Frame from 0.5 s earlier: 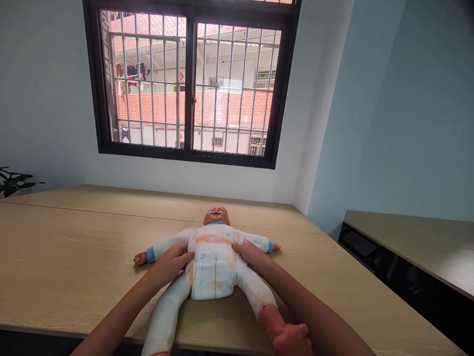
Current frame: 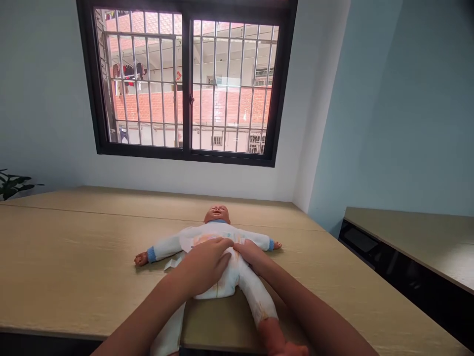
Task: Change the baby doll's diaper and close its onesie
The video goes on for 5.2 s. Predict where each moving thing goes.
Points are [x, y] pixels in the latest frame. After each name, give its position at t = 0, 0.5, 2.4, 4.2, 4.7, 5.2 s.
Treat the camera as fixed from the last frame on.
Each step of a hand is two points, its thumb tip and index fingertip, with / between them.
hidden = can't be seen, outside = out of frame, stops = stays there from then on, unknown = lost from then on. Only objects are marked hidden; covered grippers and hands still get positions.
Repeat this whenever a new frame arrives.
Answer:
left hand: [222, 253]/[227, 254] [230, 256]/[239, 247] [232, 261]/[240, 256] [238, 240]/[235, 240] [240, 245]/[240, 249] [239, 245]/[240, 250]
right hand: [227, 245]/[226, 249] [249, 233]/[252, 247] [241, 255]/[239, 254] [244, 250]/[245, 249] unknown

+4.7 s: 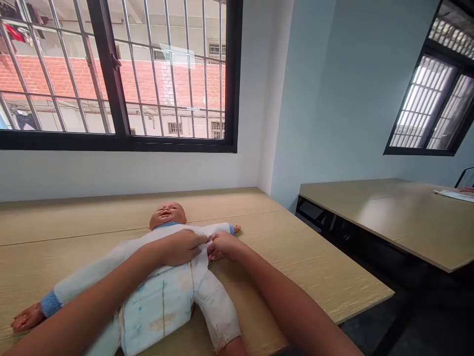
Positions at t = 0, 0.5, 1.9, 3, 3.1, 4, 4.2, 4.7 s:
left hand: [199, 248]/[199, 252] [198, 248]/[201, 252] [202, 249]/[200, 240] [205, 261]/[201, 248] [205, 261]/[201, 245] [174, 251]/[184, 259] [174, 252]/[183, 260] [172, 250]/[179, 257]

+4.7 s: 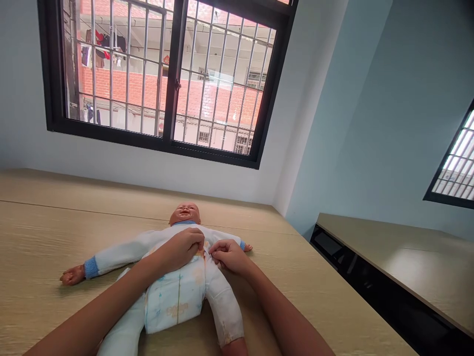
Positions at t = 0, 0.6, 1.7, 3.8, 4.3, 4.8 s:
baby doll in white onesie: [181, 250] [181, 250] [181, 250] [181, 250] [177, 254] [172, 259]
left hand: [195, 244]/[199, 252] [200, 246]/[210, 254] [209, 260]/[215, 265] [122, 271]/[124, 276] unknown
right hand: [215, 256]/[210, 255] [207, 249]/[213, 255] [217, 248]/[218, 252] [135, 271]/[140, 261] [144, 250]/[148, 248] [152, 264]/[150, 262]

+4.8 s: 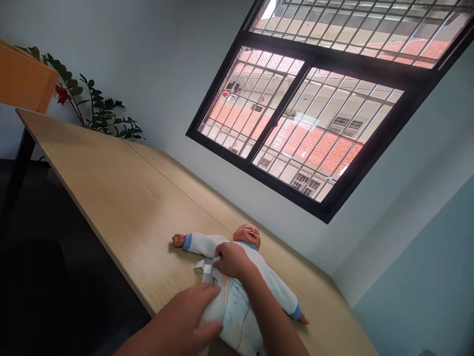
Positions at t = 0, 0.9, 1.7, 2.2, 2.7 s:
white patterned diaper: [237, 309] [237, 307] [243, 306] [249, 313] [247, 311]
left hand: [218, 321]/[225, 296] [216, 259]/[217, 261] [236, 266]/[233, 265] [248, 297]/[246, 280] [250, 303]/[245, 289]
right hand: [219, 266]/[218, 263] [220, 264]/[226, 245] [240, 262]/[233, 254] [238, 254]/[232, 252] [236, 254]/[233, 255]

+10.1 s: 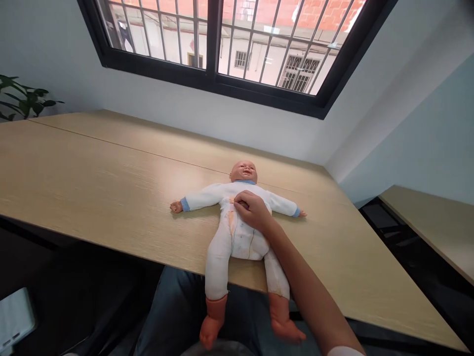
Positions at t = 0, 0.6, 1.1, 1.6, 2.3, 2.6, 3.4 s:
right hand: [239, 204]/[236, 207] [238, 202]/[235, 206] [239, 203]/[237, 207] [239, 202]/[239, 206] [268, 203]/[268, 206] [270, 213]/[269, 211] [267, 213]/[271, 218]

